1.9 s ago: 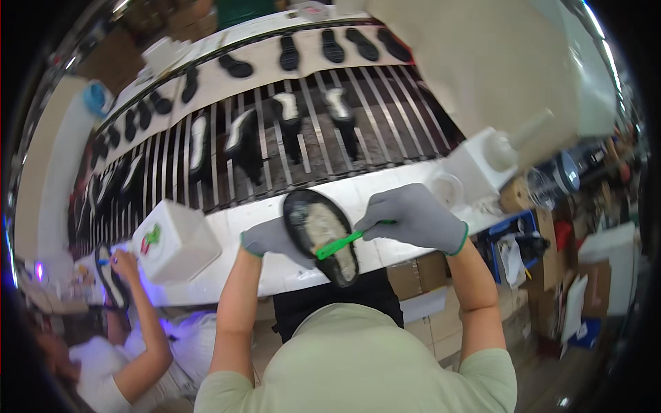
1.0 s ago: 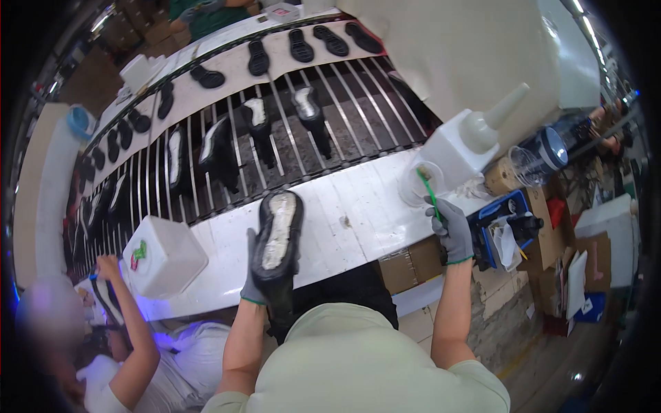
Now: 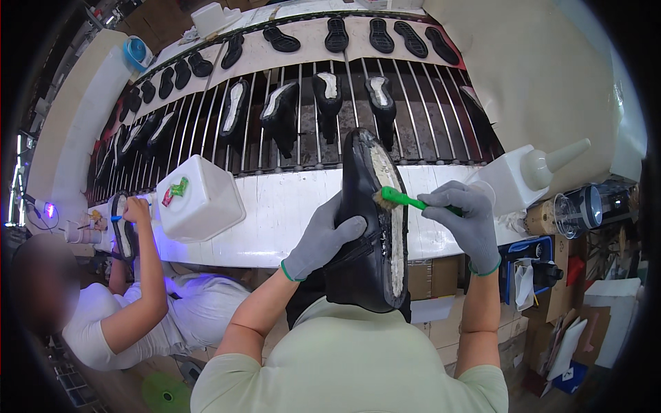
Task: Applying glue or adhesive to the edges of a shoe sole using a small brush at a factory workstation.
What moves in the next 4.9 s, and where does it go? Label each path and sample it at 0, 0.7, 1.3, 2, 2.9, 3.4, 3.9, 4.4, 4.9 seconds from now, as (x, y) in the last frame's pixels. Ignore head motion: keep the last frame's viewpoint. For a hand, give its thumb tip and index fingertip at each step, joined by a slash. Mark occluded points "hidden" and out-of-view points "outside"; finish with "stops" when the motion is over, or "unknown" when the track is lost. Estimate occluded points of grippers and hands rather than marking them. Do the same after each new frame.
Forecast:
black ankle boot with white underside: (370, 222) (380, 226) (372, 223) (369, 219) (371, 261) (373, 275) (368, 272) (369, 203) (387, 203)
green glue brush: (409, 201) (415, 158) (417, 224) (412, 240) (407, 260) (405, 243) (408, 252) (437, 254) (435, 206)
left hand: (364, 221)/(364, 195) (379, 241)/(371, 197) (364, 211)/(372, 198) (362, 199)/(370, 196) (387, 217)/(404, 227) (414, 285)/(421, 274) (395, 271)/(405, 245) (356, 179)/(360, 164) (377, 186)/(374, 169)
right hand: (427, 216)/(423, 201) (437, 169)/(433, 158) (438, 228)/(433, 214) (435, 242)/(429, 227) (432, 256)/(423, 240) (425, 241)/(416, 227) (423, 252)/(414, 235) (454, 260)/(450, 241) (444, 221)/(443, 211)

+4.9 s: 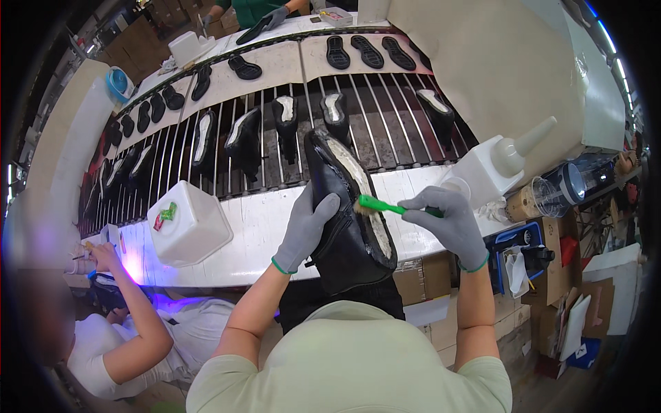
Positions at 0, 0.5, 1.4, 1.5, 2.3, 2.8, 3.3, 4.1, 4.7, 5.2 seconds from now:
black ankle boot with white underside: (349, 212) (353, 222) (328, 192) (289, 168) (325, 206) (305, 221) (331, 211) (399, 141) (372, 122) (372, 122)
green glue brush: (389, 208) (407, 259) (439, 162) (449, 146) (381, 178) (467, 208) (461, 215) stops
left hand: (335, 196)/(335, 181) (345, 203)/(347, 191) (288, 184)/(304, 172) (296, 194)/(281, 166) (325, 224)/(321, 229) (321, 216)/(285, 193) (322, 208)/(317, 195) (348, 235)/(336, 210) (334, 245)/(326, 221) (330, 245)/(322, 223)
right hand: (406, 222)/(405, 212) (427, 263)/(416, 252) (445, 176)/(439, 175) (452, 164)/(444, 160) (402, 182)/(397, 169) (477, 218)/(479, 218) (404, 252)/(408, 218) (396, 166)/(401, 159) (404, 127)/(401, 128) (455, 110)/(477, 99)

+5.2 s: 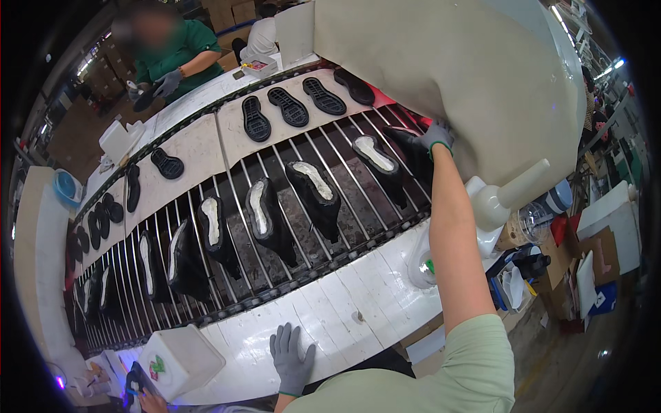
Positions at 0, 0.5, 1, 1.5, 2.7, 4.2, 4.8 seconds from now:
green glue brush: (431, 266) (431, 266) (431, 266) (442, 261) (434, 269) (372, 307) (376, 294)
black ankle boot with white underside: (411, 148) (412, 149) (391, 157) (295, 349) (329, 372) (337, 365) (341, 368)
left hand: (313, 347)/(297, 330) (314, 344)/(301, 329) (319, 337)/(305, 319) (322, 355)/(304, 341) (350, 372)/(318, 350) (358, 367)/(322, 355) (356, 369)/(323, 370)
right hand: (415, 139)/(437, 116) (420, 166)/(432, 149) (421, 180)/(431, 144) (444, 279)/(453, 268) (430, 314)/(421, 301) (377, 339)/(379, 335) (384, 322)/(386, 317)

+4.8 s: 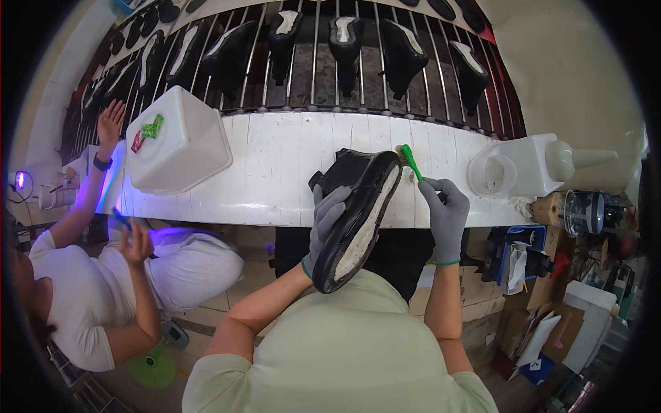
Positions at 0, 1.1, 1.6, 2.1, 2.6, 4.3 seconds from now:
green glue brush: (414, 167) (395, 213) (388, 249) (409, 208) (441, 154) (511, 177)
black ankle boot with white underside: (356, 215) (361, 214) (370, 214) (379, 198) (389, 178) (349, 195)
left hand: (367, 229)/(340, 203) (373, 227)/(349, 193) (384, 221)/(375, 174) (378, 235)/(392, 167) (367, 215)/(388, 177) (323, 167)/(354, 168)
right hand: (426, 184)/(427, 183) (404, 230)/(405, 226) (399, 261)/(403, 244) (429, 215)/(434, 203) (458, 171)/(461, 154) (505, 192)/(497, 181)

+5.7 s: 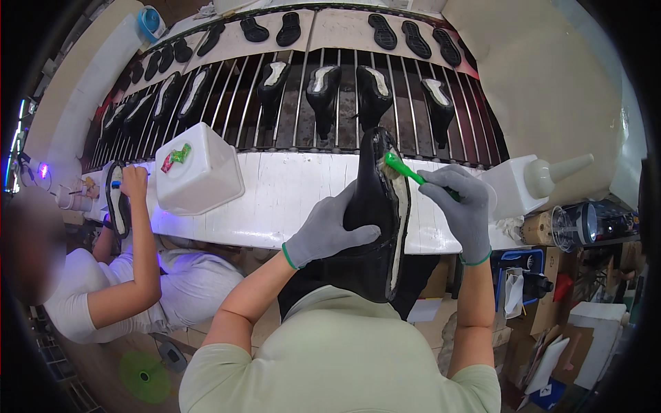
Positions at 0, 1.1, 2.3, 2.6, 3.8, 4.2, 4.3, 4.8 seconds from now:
green glue brush: (410, 173) (404, 215) (395, 261) (389, 257) (443, 173) (389, 223) (396, 229) (386, 221)
black ankle boot with white underside: (377, 215) (362, 221) (358, 230) (357, 257) (329, 200) (339, 240) (346, 245) (348, 244)
left hand: (377, 233)/(367, 184) (358, 206)/(366, 195) (358, 193)/(372, 203) (372, 213)/(390, 229) (352, 177)/(366, 172) (382, 237)/(391, 216) (391, 248)/(396, 229) (385, 241)/(392, 218)
right hand: (424, 189)/(423, 175) (421, 220)/(414, 206) (414, 261)/(403, 246) (408, 255)/(398, 241) (444, 185)/(434, 181) (413, 227)/(402, 205) (418, 231)/(408, 210) (411, 226)/(402, 204)

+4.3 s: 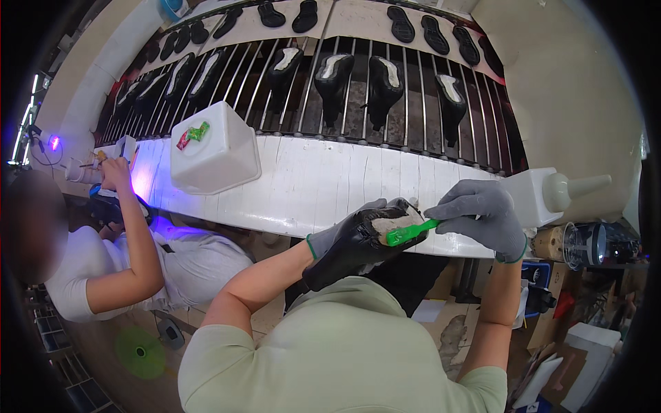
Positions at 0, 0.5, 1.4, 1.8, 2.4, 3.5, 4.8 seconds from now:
green glue brush: (417, 229) (410, 222) (419, 188) (398, 198) (367, 228) (379, 231) (558, 217)
black ankle boot with white underside: (364, 241) (365, 238) (350, 223) (350, 223) (351, 219) (366, 218) (400, 204)
left hand: (409, 247)/(415, 228) (402, 239)/(411, 216) (352, 232)/(335, 210) (353, 232)/(339, 213) (355, 231)/(345, 212) (364, 233)/(360, 208) (373, 191)/(376, 174)
right hand: (439, 233)/(431, 212) (432, 227)/(426, 205) (416, 215)/(417, 207) (403, 226)/(402, 223) (389, 253)/(388, 241) (391, 265)/(392, 251) (396, 260)/(415, 221)

